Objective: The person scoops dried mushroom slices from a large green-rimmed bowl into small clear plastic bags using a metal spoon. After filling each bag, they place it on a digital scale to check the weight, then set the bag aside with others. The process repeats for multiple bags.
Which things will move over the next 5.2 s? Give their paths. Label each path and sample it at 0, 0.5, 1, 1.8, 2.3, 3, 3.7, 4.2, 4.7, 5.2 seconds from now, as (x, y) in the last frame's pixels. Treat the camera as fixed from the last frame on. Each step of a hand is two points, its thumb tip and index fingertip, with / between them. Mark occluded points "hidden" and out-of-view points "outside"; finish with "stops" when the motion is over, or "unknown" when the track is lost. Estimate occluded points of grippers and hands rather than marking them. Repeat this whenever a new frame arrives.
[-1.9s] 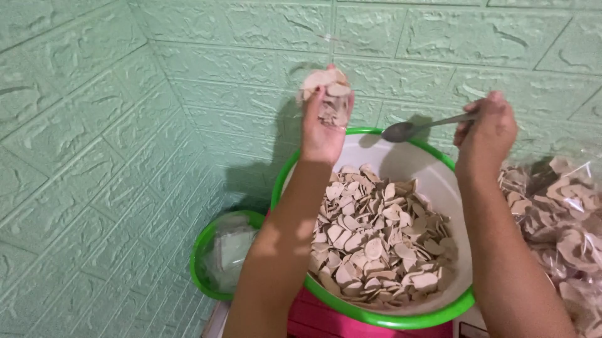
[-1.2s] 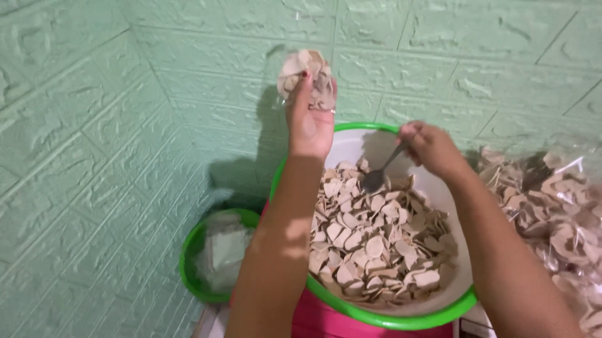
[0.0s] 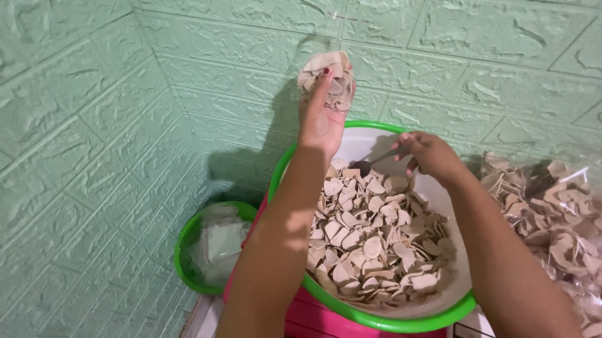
metal spoon: (381, 158) (403, 153) (384, 165) (374, 167) (374, 169) (382, 168) (375, 167) (372, 172) (379, 173) (382, 171)
right hand: (404, 137)/(393, 149) (435, 117)/(419, 137) (404, 134)/(394, 153) (396, 137)/(386, 155) (392, 137)/(384, 157) (401, 134)/(392, 157) (394, 133)/(384, 154) (385, 142)/(377, 161) (393, 143)/(384, 164) (397, 143)/(389, 161)

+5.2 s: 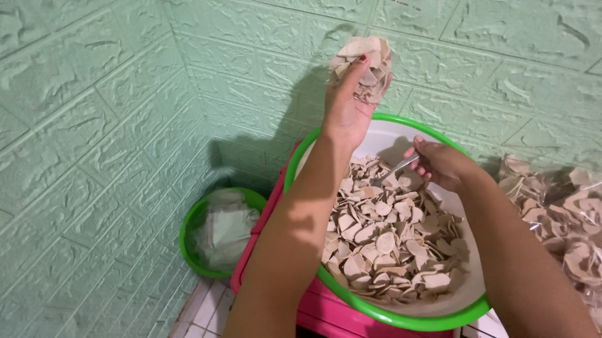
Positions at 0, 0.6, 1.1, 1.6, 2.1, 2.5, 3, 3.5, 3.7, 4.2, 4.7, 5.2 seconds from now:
metal spoon: (399, 166) (397, 163) (398, 168) (395, 167) (397, 164) (396, 167) (399, 164) (418, 138) (449, 126) (524, 111) (549, 103) hidden
clear bag of dried slices: (363, 69) (362, 67) (362, 67) (362, 68) (363, 68) (364, 68) (362, 67) (360, 81) (373, 95) (397, 118) (402, 108) (386, 91)
left hand: (367, 64)/(368, 50) (369, 64)/(367, 49) (368, 65)/(367, 49) (368, 65)/(370, 50) (369, 64)/(365, 46) (369, 64)/(368, 48) (370, 67)/(368, 49) (356, 62)/(362, 64) (374, 81)/(381, 82) (401, 107)/(408, 108) (403, 95)/(410, 89) (384, 87)/(386, 78)
right hand: (417, 139)/(407, 156) (418, 136)/(406, 152) (415, 143)/(403, 159) (414, 143)/(402, 159) (417, 139)/(405, 156) (413, 140)/(402, 157) (420, 139)/(407, 155) (464, 108)/(442, 124) (509, 94)/(487, 113) outside/(588, 112) outside (468, 101)/(456, 102)

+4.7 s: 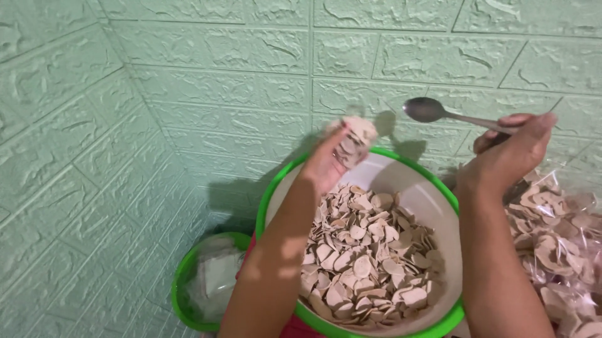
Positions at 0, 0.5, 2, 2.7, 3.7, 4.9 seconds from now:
metal spoon: (466, 119) hidden (431, 190) (433, 196) hidden hidden
clear bag of dried slices: (352, 139) (335, 127) (366, 152) (370, 152) (386, 159) (508, 286)
left hand: (349, 128)/(357, 121) (333, 123)/(336, 115) (370, 170)/(366, 138) (374, 165)/(367, 134) (392, 189)/(380, 137) (344, 196)/(333, 180)
right hand: (553, 122)/(513, 130) (402, 126)/(393, 128) (399, 136)/(396, 126) (409, 129)/(400, 127) (391, 148)/(390, 147) (525, 271)/(519, 272)

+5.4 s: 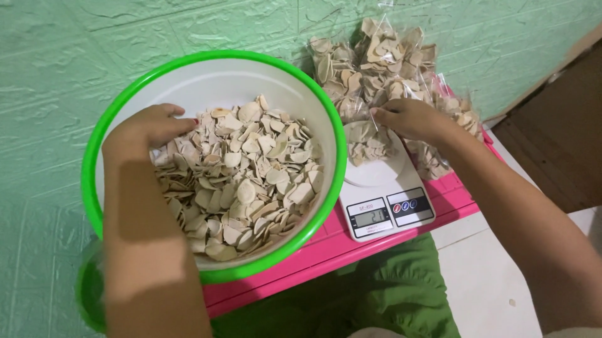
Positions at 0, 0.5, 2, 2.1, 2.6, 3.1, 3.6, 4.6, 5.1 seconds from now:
metal spoon: hidden (492, 107) (554, 155) (572, 174) (518, 160) (515, 169) (573, 155) (305, 139) (208, 133)
clear bag of dried slices: (368, 141) (367, 143) (497, 86) (516, 108) (487, 143) (491, 144) (491, 144) hidden hidden
left hand: (196, 124)/(181, 112) (193, 123)/(178, 112) (195, 121)/(183, 112) (196, 121)/(181, 114) (192, 121)/(178, 114) (194, 120)/(181, 114) (210, 111)/(196, 97) (146, 269)/(141, 264) (118, 301)/(124, 303)
right hand: (371, 110)/(378, 121) (488, 13)/(448, 37) (530, 85)/(523, 83) (546, 113)/(543, 108) (499, 149)/(498, 140) (478, 169)/(498, 137) outside/(574, 79) unknown

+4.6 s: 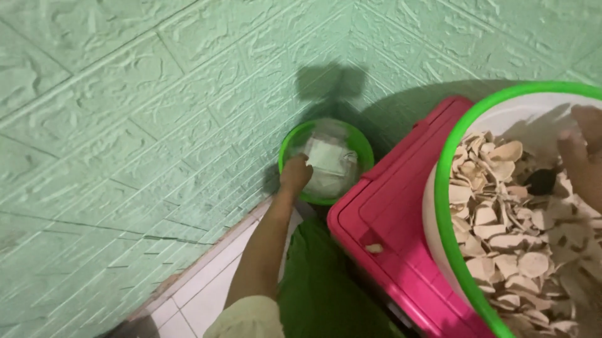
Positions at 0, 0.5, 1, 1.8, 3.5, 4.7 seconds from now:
metal spoon: outside (511, 132) (484, 133) (585, 87) (564, 145) outside
empty clear plastic bag: hidden hidden (307, 56) (568, 30) (531, 64) (597, 32)
left hand: (309, 167)/(306, 161) (275, 168)/(274, 172) (315, 66)/(312, 62) (553, 24)/outside (279, 170)/(272, 155) outside/(592, 2)

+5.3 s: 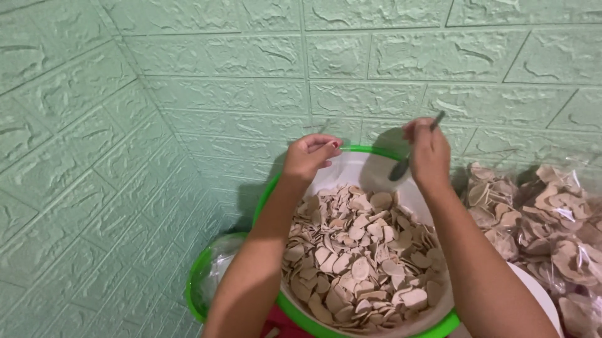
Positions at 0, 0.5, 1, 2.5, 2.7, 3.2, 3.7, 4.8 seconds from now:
metal spoon: (415, 148) (423, 126) (389, 147) (380, 145) (374, 146) (381, 126) (378, 143) (375, 139)
empty clear plastic bag: (367, 136) (370, 149) (370, 154) (353, 135) (354, 135) (348, 145) (352, 143) (352, 138)
left hand: (336, 144)/(334, 139) (341, 171)/(341, 157) (351, 175)/(353, 159) (314, 123)/(335, 124) (313, 123)/(343, 126) (323, 129)/(342, 131) (323, 127)/(348, 129) (321, 128)/(349, 138)
right hand: (420, 123)/(403, 131) (455, 106)/(441, 113) (400, 122)/(389, 129) (408, 121)/(388, 120) (400, 127)/(384, 124) (415, 121)/(394, 122) (421, 118)/(390, 135) (421, 118)/(387, 132)

